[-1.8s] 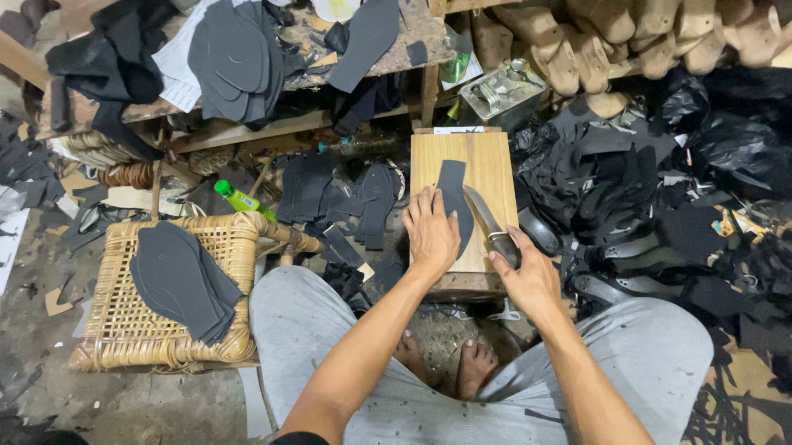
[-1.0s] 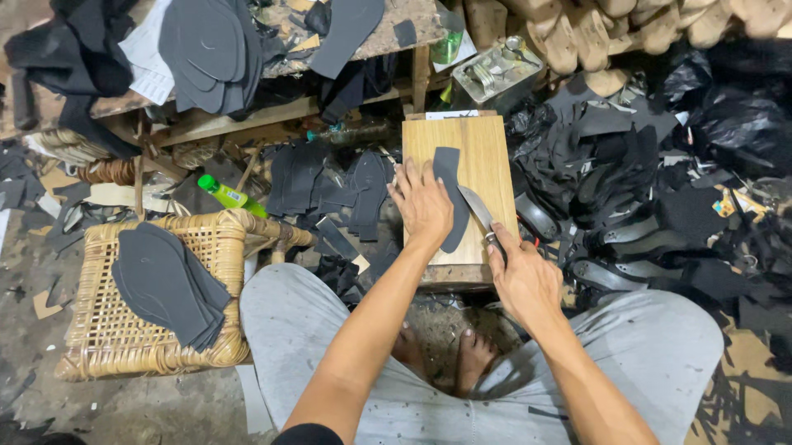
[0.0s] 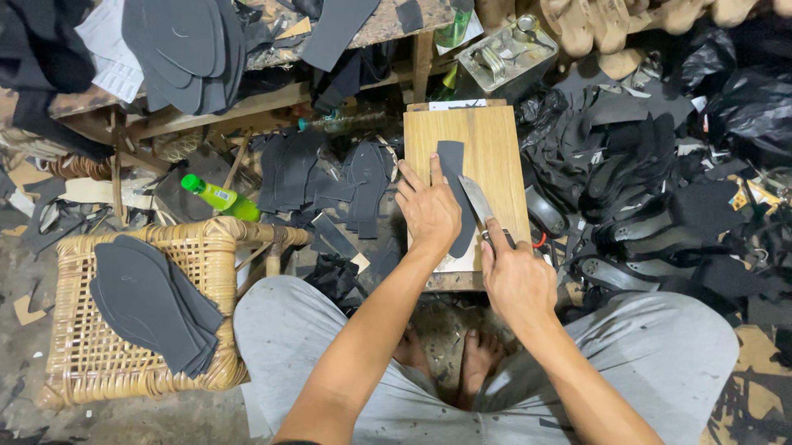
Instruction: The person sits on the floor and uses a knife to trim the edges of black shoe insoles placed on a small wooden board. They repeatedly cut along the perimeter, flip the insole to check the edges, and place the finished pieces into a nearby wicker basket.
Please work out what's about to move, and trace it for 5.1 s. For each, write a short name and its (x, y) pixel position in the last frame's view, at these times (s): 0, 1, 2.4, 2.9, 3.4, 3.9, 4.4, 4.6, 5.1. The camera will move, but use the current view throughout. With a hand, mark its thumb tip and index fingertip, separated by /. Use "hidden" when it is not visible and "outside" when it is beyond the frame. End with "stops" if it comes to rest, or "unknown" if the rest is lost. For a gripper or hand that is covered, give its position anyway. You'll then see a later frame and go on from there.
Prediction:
knife with dark handle: (485, 215) (476, 210) (472, 197) (469, 194) (466, 189) (464, 184) (461, 178) (459, 174) (456, 164)
black shoe insole: (457, 198) (454, 198) (451, 192) (450, 192) (449, 191) (448, 189) (446, 187) (444, 184) (442, 182)
left hand: (443, 184)/(431, 155) (442, 191)/(426, 158) (450, 196)/(422, 162) (452, 195)/(421, 161) (446, 195)/(420, 160) (444, 196)/(419, 162) (454, 208)/(418, 163) (450, 201)/(417, 158) (447, 191)/(415, 157)
right hand: (484, 247)/(492, 219) (471, 241)/(484, 214) (466, 230)/(477, 201) (464, 226)/(476, 197) (461, 221)/(473, 193) (460, 216)/(471, 188) (459, 207)/(469, 180) (457, 204)/(468, 177) (452, 195)/(463, 170)

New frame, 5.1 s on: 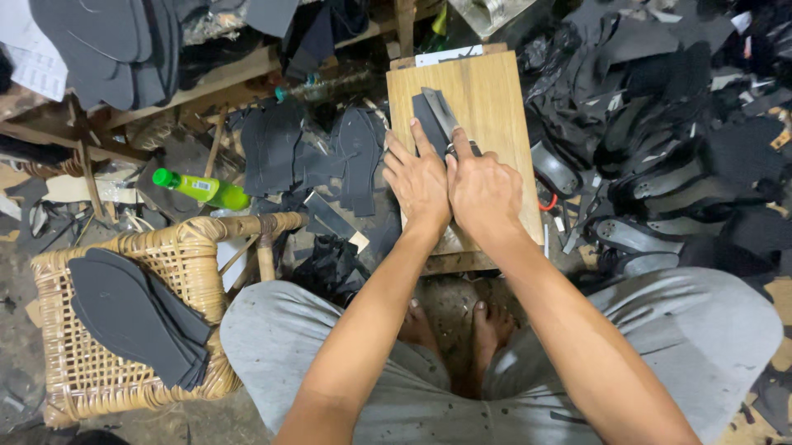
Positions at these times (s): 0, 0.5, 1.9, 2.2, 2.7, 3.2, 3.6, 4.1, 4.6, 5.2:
knife with dark handle: (453, 126) (471, 96) (615, 133) (612, 138) (613, 139) (619, 156) (618, 175) (623, 165) (633, 151) (548, 144)
black shoe insole: (439, 146) (446, 148) (486, 248) (480, 257) (472, 264) (487, 223) (490, 224) (491, 228) (493, 273) (464, 211)
left hand: (446, 156)/(407, 120) (431, 152)/(408, 117) (494, 225)/(496, 207) (493, 228)/(503, 206) (499, 240)/(521, 215) (473, 222)/(485, 212) (451, 228)/(489, 219) (470, 228)/(494, 218) (491, 233)/(502, 223) (442, 165)/(419, 131)
right hand: (450, 162)/(462, 131) (470, 110)/(475, 94) (539, 185)/(558, 153) (540, 188)/(556, 154) (540, 190)/(553, 151) (529, 224)/(548, 175) (523, 248)/(542, 198) (528, 242)/(550, 185) (544, 211)/(563, 165) (529, 191)/(533, 166)

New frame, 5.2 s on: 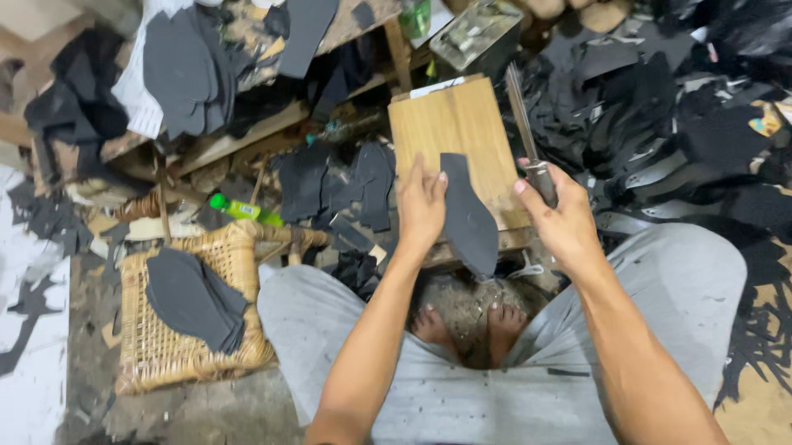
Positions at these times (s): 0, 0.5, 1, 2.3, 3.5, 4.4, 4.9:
knife with dark handle: (530, 146) (494, 193) (482, 184) (484, 142) (478, 185) (480, 180) (477, 175)
black shoe insole: (468, 216) (468, 192) (465, 188) (473, 186) (470, 172) stops
left hand: (443, 177)/(421, 152) (450, 170)/(428, 149) (454, 175)/(432, 153) (454, 165)/(433, 143) (499, 248)/(485, 205) (496, 243)/(482, 199) (500, 249)/(480, 200)
right hand: (518, 187)/(522, 168) (502, 216)/(506, 188) (480, 208)/(488, 184) (480, 152)/(489, 143) (483, 213)/(486, 186) (481, 207)/(485, 179) (479, 202)/(481, 174)

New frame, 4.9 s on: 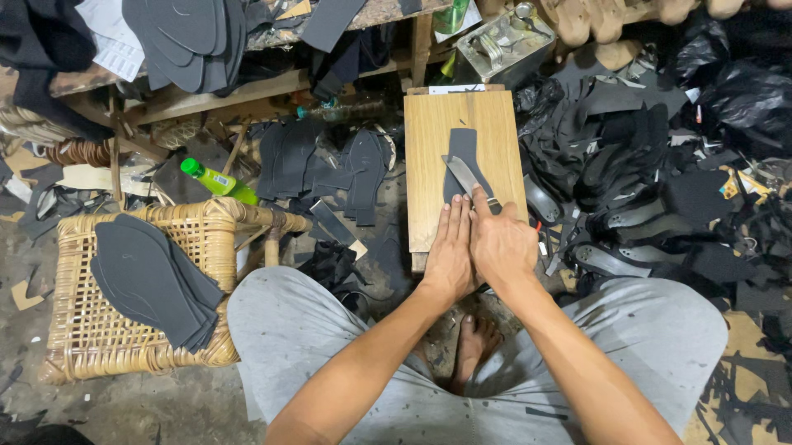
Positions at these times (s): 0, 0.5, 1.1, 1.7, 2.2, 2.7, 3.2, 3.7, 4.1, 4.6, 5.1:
knife with dark handle: (475, 188) (478, 187) (476, 182) (475, 178) (471, 173) (477, 172) (473, 166) (477, 165) (477, 163) stops
left hand: (480, 263)/(470, 211) (489, 267)/(473, 207) (486, 267)/(472, 206) (490, 271)/(472, 205) (493, 268)/(475, 203) (491, 276)/(475, 202) stops
right hand: (472, 215)/(478, 187) (475, 212)/(481, 184) (474, 210)/(480, 182) (470, 203)/(476, 178) (471, 198)/(476, 171) (475, 198)/(480, 170) (471, 193)/(476, 167) (476, 190)/(481, 164) (476, 190)/(481, 162) (475, 183)/(480, 157) (476, 182)/(481, 156)

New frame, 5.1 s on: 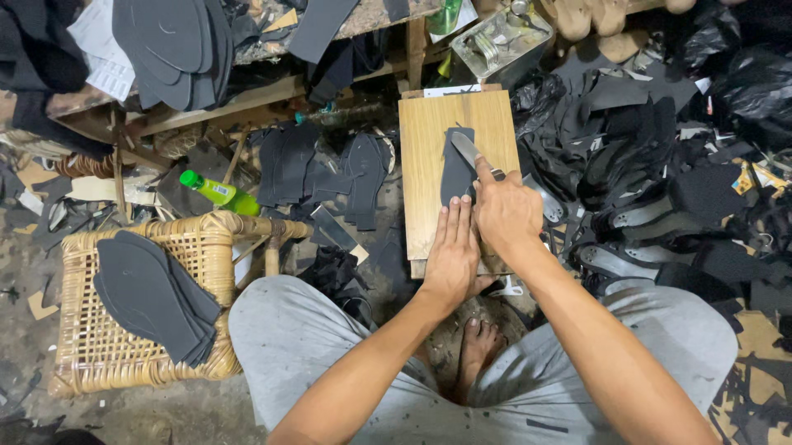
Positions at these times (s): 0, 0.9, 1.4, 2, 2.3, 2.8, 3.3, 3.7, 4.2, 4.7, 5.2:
knife with dark handle: (478, 158) (468, 126) (494, 166) (499, 142) (495, 145) (506, 153) (483, 165) (492, 161) (478, 178) (480, 189) (476, 181)
black shoe insole: (457, 180) (460, 185) (468, 192) (484, 214) (487, 213) (467, 205) (461, 228) (464, 225) (464, 193) (462, 181) (463, 176)
left hand: (489, 280)/(468, 210) (492, 282)/(473, 207) (464, 194)/(437, 166) (503, 236)/(488, 185) (507, 246)/(490, 188) (454, 194)/(446, 178) (433, 185)/(439, 186) (447, 198)/(446, 186) (474, 220)/(457, 189) (480, 216)/(466, 184) (481, 226)/(472, 191)
right hand: (476, 184)/(481, 156) (469, 146)/(473, 129) (478, 201)/(509, 162) (492, 174)/(477, 151) (496, 181)/(475, 154) (467, 204)/(485, 151) (458, 216)/(468, 176) (467, 203)/(477, 173) (487, 203)/(491, 178) (482, 213)/(483, 190) (479, 210)/(480, 185)

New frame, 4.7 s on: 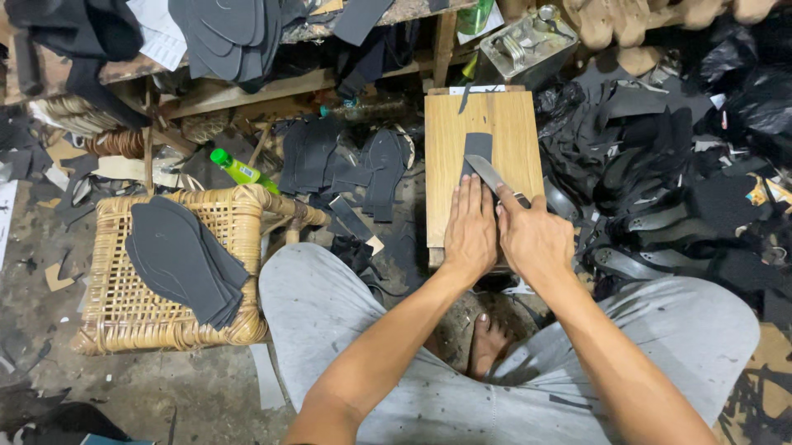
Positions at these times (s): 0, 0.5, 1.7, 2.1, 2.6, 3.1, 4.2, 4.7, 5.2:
knife with dark handle: (499, 185) (495, 177) (491, 173) (489, 164) (491, 163) (498, 154) (491, 162) (500, 146) (503, 156)
black shoe insole: (480, 179) (481, 175) (478, 175) (475, 173) (476, 172) (478, 171) (476, 174) (483, 180) (488, 209)
left hand: (497, 214)/(484, 183) (496, 224)/(489, 189) (501, 230)/(489, 191) (498, 226)/(483, 184) (500, 227)/(486, 183) (498, 226)/(487, 183) (501, 229)/(485, 185) (496, 220)/(478, 182) (480, 207)/(457, 162)
right hand: (500, 209)/(502, 186) (497, 205)/(499, 182) (489, 198)/(494, 174) (486, 187)/(492, 165) (488, 186)/(495, 164) (497, 175)/(501, 156) (488, 187)/(495, 165) (498, 152)/(504, 139) (486, 199)/(514, 164)

